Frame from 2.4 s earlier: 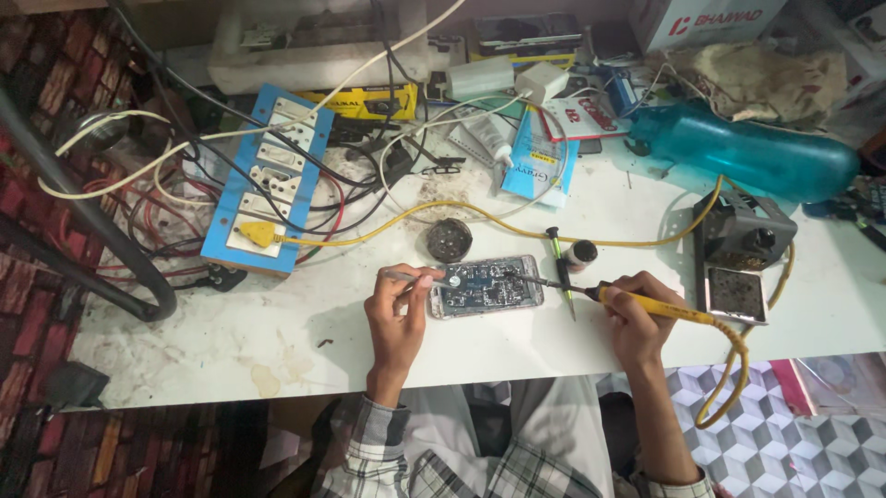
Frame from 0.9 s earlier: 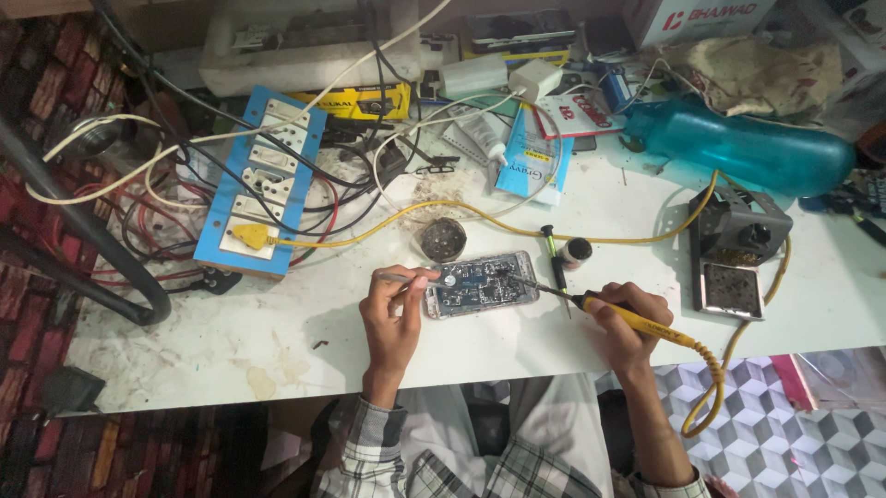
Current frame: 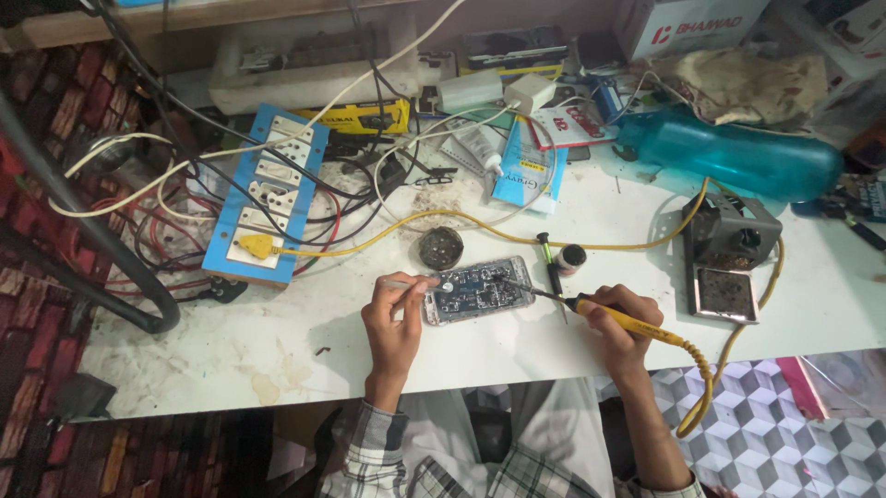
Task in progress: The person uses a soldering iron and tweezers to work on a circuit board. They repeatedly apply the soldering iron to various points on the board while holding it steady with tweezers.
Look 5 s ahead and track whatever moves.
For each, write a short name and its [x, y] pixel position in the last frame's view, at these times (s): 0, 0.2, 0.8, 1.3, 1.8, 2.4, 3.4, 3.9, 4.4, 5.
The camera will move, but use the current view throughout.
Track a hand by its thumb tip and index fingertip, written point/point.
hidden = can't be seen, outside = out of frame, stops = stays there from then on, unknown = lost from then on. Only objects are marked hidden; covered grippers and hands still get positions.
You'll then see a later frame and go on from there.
yellow soldering iron: [606, 314] [605, 313] [602, 313] [610, 312] [582, 313] [588, 296] [570, 302] [565, 274] [579, 281] [599, 300]
metal tweezers: [407, 285] [406, 285] [404, 286] [406, 287] [406, 287] [405, 283] [404, 285] [404, 285] [382, 282] [405, 272]
left hand: [420, 283]/[414, 287] [422, 282]/[415, 282] [419, 282]/[411, 282] [421, 284]/[415, 282] [421, 284]/[415, 284] [422, 283]/[415, 284] [418, 281]/[412, 284] [419, 282]/[413, 284] [392, 278]/[387, 279] [414, 270]/[411, 269]
right hand: [594, 308]/[594, 308] [591, 308]/[592, 306] [589, 308]/[590, 308] [596, 303]/[598, 307] [565, 301]/[568, 307] [572, 286]/[570, 300] [551, 297]/[556, 300] [542, 267]/[547, 283] [560, 273]/[563, 291] [582, 288]/[582, 305]

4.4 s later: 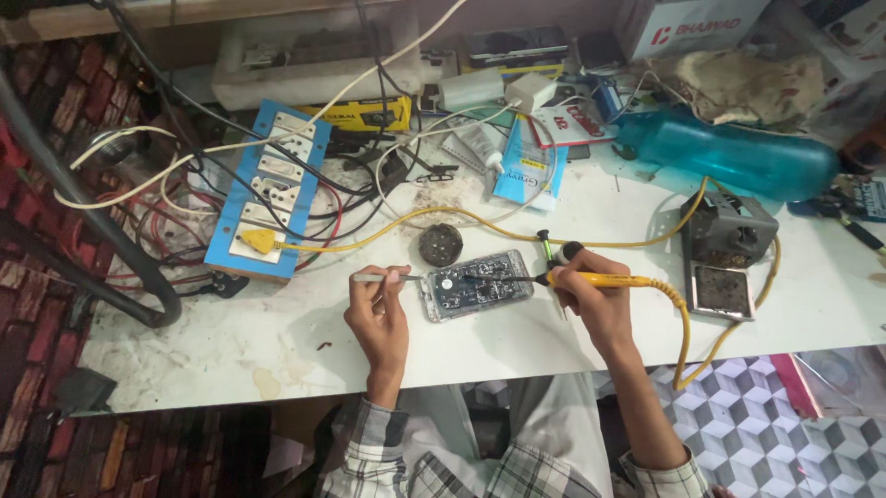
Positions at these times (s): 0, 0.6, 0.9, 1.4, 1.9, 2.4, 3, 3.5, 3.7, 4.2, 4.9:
yellow soldering iron: [579, 278] [599, 297] [603, 295] [604, 294] [601, 298] stops
metal tweezers: [383, 278] [406, 268] [405, 269] [424, 281] stops
left hand: [393, 274]/[388, 275] [415, 266]/[412, 265] [413, 265]/[408, 266] [436, 278]/[434, 276] stops
right hand: [560, 270]/[563, 288] [582, 285]/[582, 303] [588, 285]/[586, 300] [590, 285]/[591, 298] [584, 290]/[583, 298] [583, 290]/[584, 300] [583, 281]/[585, 297] [582, 282]/[580, 294] [580, 288]/[577, 297] stops

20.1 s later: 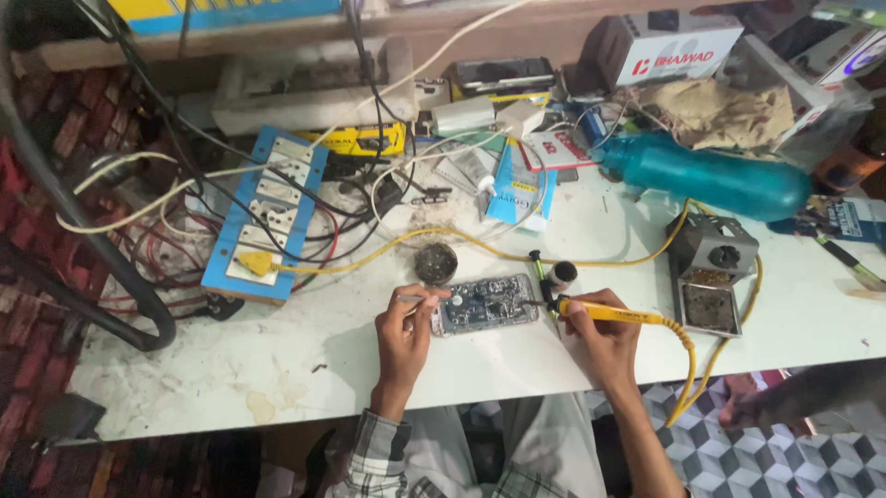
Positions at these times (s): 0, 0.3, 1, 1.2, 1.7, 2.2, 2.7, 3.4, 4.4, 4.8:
yellow soldering iron: [590, 310] [589, 311] [590, 314] [589, 313] [589, 313] [592, 310] [587, 314] [586, 313] [615, 310] [608, 312]
right hand: [573, 303]/[571, 303] [572, 306]/[570, 304] [572, 309]/[570, 308] [571, 308]/[568, 308] [568, 307]/[568, 306] [577, 304]/[573, 304] [570, 309]/[567, 307] [568, 308]/[566, 305] [600, 299]/[599, 304] [597, 301]/[595, 307]

